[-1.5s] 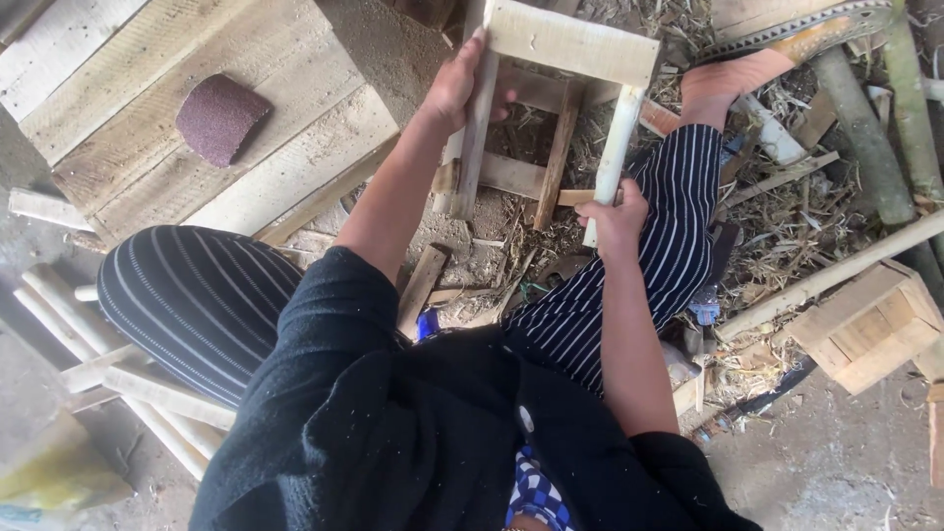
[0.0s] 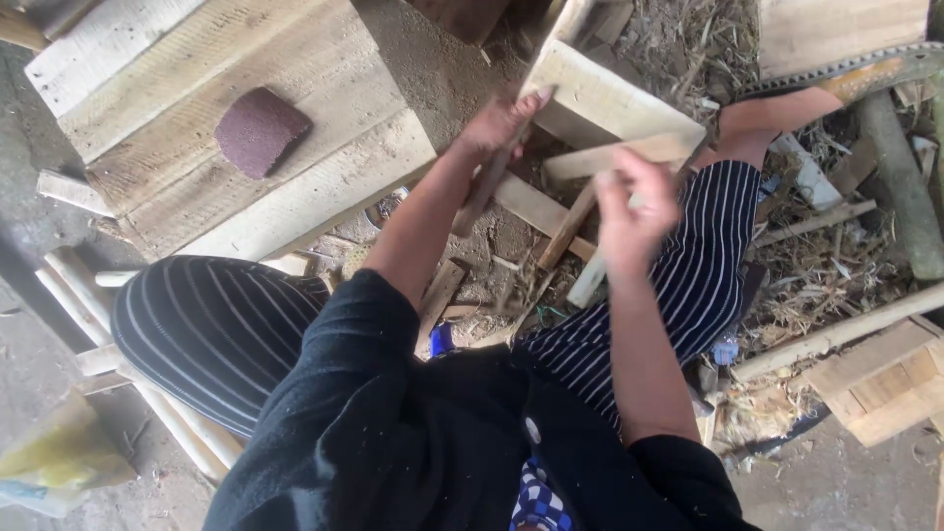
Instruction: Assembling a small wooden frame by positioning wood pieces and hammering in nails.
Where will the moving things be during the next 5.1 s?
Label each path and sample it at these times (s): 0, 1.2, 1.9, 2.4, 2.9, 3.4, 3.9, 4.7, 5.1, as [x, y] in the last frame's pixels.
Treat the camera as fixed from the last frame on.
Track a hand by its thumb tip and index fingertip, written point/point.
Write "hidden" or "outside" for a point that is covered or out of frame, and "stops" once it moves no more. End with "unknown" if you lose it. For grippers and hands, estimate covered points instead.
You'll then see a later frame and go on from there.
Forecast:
small wooden stool frame: [575, 155] [561, 186] [542, 204] [551, 197] [550, 190] [544, 196] [550, 193] [562, 173] [564, 162]
flat thin wooden slat: [617, 156] [624, 328] [759, 476] [670, 333] [603, 280] [595, 280] [599, 275] [579, 296] [583, 285]
left hand: [540, 96]/[554, 90] [491, 194]/[475, 177] [495, 204]/[471, 174] [495, 203]/[468, 175] [483, 194]/[473, 177] [474, 190]/[466, 179] [480, 198]/[473, 179] stops
right hand: [608, 167]/[615, 152] [640, 293]/[652, 275] [781, 429]/[804, 394] [665, 283]/[675, 265] [598, 234]/[610, 227] [594, 226]/[607, 227] [596, 234]/[612, 228] [617, 238]/[616, 227] [605, 231]/[619, 226]

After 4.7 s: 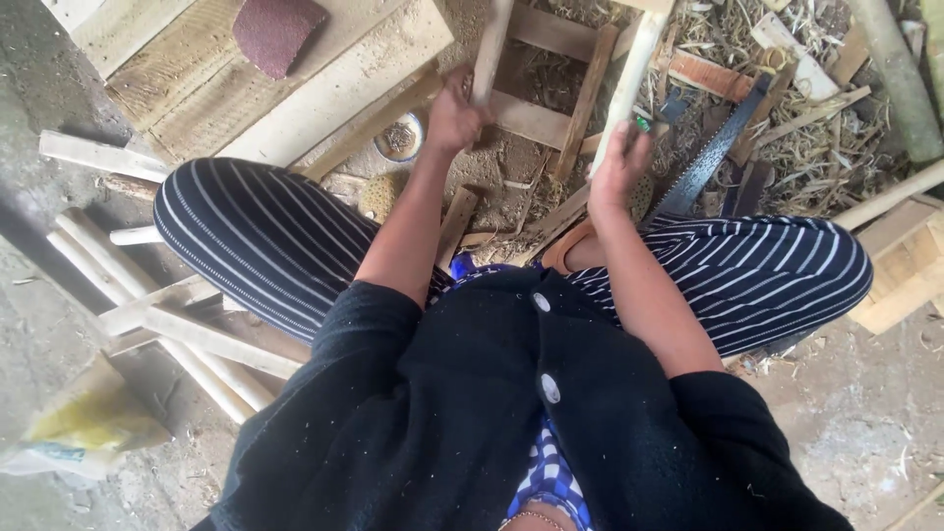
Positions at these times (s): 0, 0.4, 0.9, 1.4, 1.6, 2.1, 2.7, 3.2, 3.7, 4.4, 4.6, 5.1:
small wooden stool frame: [563, 77] [565, 65] [568, 67] [581, 49] stops
flat thin wooden slat: [590, 195] [592, 187] [678, 137] [619, 99] [587, 101] [555, 118] stops
left hand: [484, 115]/[477, 75] [488, 108]/[479, 80] [493, 112]/[470, 79] [553, 162]/[562, 156] [523, 136]/[518, 130] [480, 110]/[470, 89] [482, 113]/[469, 82] [468, 105]/[459, 76] [472, 105]/[464, 76] [476, 99]/[465, 79] stops
right hand: [624, 125]/[620, 123] [611, 126]/[622, 126] [706, 69]/[708, 56] [666, 47]/[700, 24] [658, 71]/[677, 60] [624, 136]/[631, 125] [621, 137]/[628, 127] [631, 141]/[639, 124] [623, 136]/[632, 126] [636, 134]/[629, 129] [641, 129]/[634, 127] [623, 132]/[626, 127]

